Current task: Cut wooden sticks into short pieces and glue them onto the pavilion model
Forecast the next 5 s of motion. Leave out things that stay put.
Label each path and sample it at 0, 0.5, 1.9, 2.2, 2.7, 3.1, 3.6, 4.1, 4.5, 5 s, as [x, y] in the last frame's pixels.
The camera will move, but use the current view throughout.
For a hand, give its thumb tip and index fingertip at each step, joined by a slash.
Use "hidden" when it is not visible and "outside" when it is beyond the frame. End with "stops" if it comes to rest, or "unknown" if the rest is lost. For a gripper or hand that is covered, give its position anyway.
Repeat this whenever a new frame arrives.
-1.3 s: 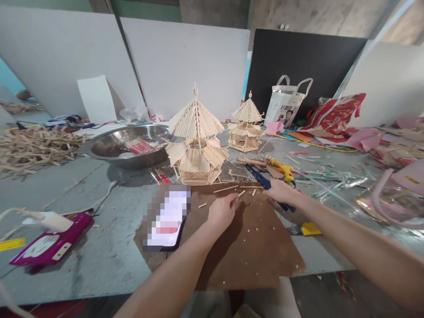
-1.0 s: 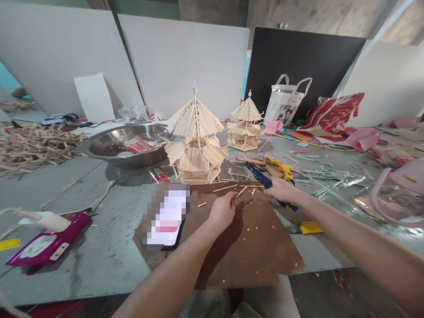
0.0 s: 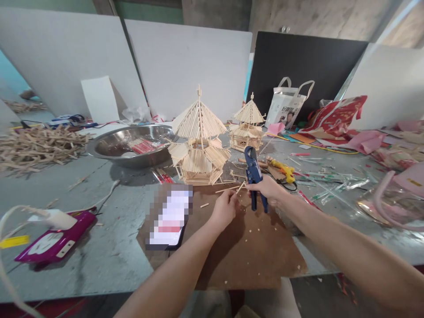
blue-handled cutting pliers: [254, 177] [258, 180] [259, 182] [260, 182] [260, 182] [257, 181] [271, 192] [265, 206] stops
left hand: [236, 194]/[237, 199] [239, 191]/[242, 195] [241, 192]/[243, 197] [240, 192]/[244, 194] [241, 195]/[243, 200] [236, 193]/[239, 199] stops
right hand: [246, 187]/[247, 183] [242, 183]/[249, 183] [244, 187]/[248, 183] [244, 187]/[249, 183] [244, 188]/[248, 183] [246, 189]/[251, 188] [268, 202]/[266, 198] [266, 215]/[260, 210] [262, 214]/[259, 209] [262, 214]/[260, 210]

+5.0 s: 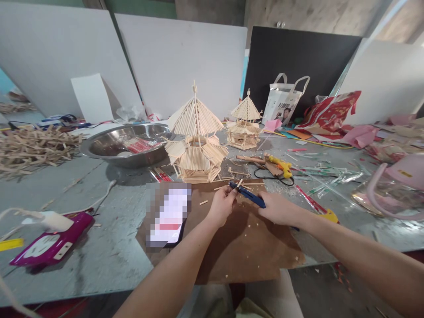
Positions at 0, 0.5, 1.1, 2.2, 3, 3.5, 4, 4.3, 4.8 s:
blue-handled cutting pliers: [262, 203] [262, 206] [261, 210] [259, 208] [263, 210] [265, 211] stops
thin wooden stick: [238, 185] [240, 190] [239, 195] [239, 193] hidden hidden hidden hidden hidden
left hand: [239, 190]/[235, 195] [238, 194]/[236, 199] [234, 200]/[232, 203] [233, 202]/[234, 205] [242, 204]/[247, 191] [252, 216]/[260, 196] [258, 215]/[259, 197] stops
right hand: [260, 209]/[258, 205] [251, 206]/[258, 211] [249, 194]/[262, 221] [249, 195]/[261, 215] unknown

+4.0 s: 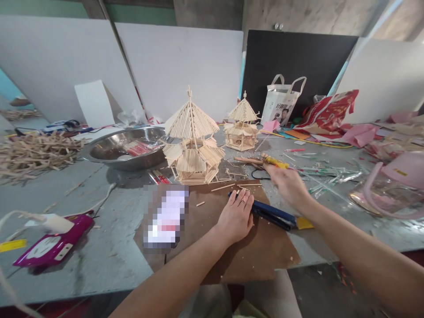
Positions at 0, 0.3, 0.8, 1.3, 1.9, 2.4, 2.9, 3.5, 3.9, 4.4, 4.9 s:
thin wooden stick: hidden hidden hidden hidden hidden hidden hidden hidden [233, 196] [225, 187] [224, 184]
right hand: [270, 170]/[276, 186] [264, 180]/[271, 196] [264, 181]/[270, 196] [265, 183]/[270, 198] [265, 180]/[269, 195] [262, 184]/[267, 198] [259, 183]/[261, 197] [249, 176]/[253, 185] [262, 187]/[265, 192] [264, 192]/[263, 195] [241, 188]/[240, 188]

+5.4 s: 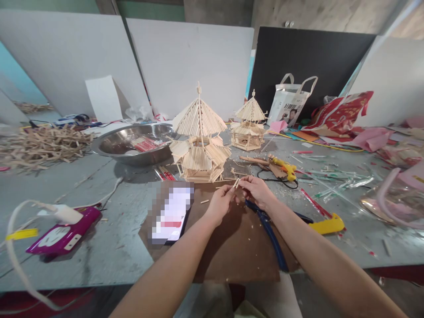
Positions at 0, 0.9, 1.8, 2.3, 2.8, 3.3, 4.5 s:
blue-handled cutting pliers: [270, 217] [270, 217] [270, 217] [270, 217] [270, 217] [270, 217] [273, 204]
short wooden stick piece: [238, 183] [238, 184] [238, 186] [246, 188] stops
left hand: [237, 187]/[238, 193] [236, 190]/[238, 197] [230, 189]/[231, 197] stops
right hand: [237, 182]/[240, 184] [237, 184]/[239, 184] [241, 182]/[241, 183] [259, 199]/[259, 195] [260, 197]/[258, 199] [258, 200]/[258, 203] [282, 215]/[275, 199]

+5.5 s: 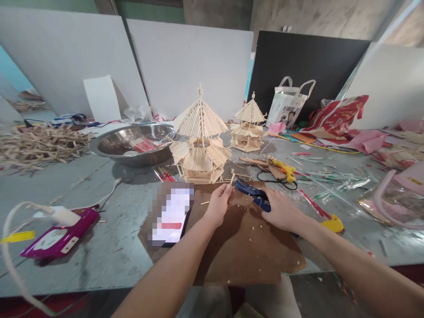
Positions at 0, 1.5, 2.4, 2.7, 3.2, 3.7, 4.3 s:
blue-handled cutting pliers: [262, 200] [254, 216] [264, 206] [262, 207] [262, 208] [263, 209] [265, 211]
thin wooden stick: [232, 180] [241, 186] [242, 186] [244, 190] [244, 191] stops
left hand: [233, 184]/[233, 194] [241, 192]/[240, 202] [243, 191]/[242, 198] [245, 192]/[241, 202] [246, 195]/[244, 203] [247, 196]/[243, 202] [247, 199]/[243, 206]
right hand: [264, 208]/[258, 192] [270, 228]/[239, 216] [269, 220]/[258, 200] [267, 222]/[256, 202] [268, 220]/[260, 213] [270, 221]/[263, 213] [267, 222]/[263, 220]

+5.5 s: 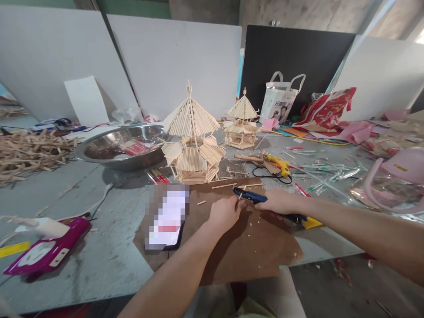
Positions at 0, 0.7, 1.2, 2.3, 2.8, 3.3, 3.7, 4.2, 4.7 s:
blue-handled cutting pliers: [264, 201] [258, 199] [259, 190] [262, 203] [259, 204] [260, 203] [262, 204] [258, 200] [256, 198]
left hand: [242, 201]/[235, 207] [256, 219]/[252, 208] [253, 213]/[253, 199] [238, 200]/[232, 204] [234, 201]/[232, 205] [235, 199]/[232, 204] [236, 199]/[233, 204] [235, 196]/[232, 199] [236, 194]/[236, 197]
right hand: [257, 207]/[268, 214] [246, 200]/[255, 210] [247, 191]/[257, 200] [251, 208]/[261, 216] [249, 208]/[261, 216] [252, 209]/[261, 215] [257, 212]/[262, 217] [257, 208]/[256, 207] [259, 206]/[256, 195]

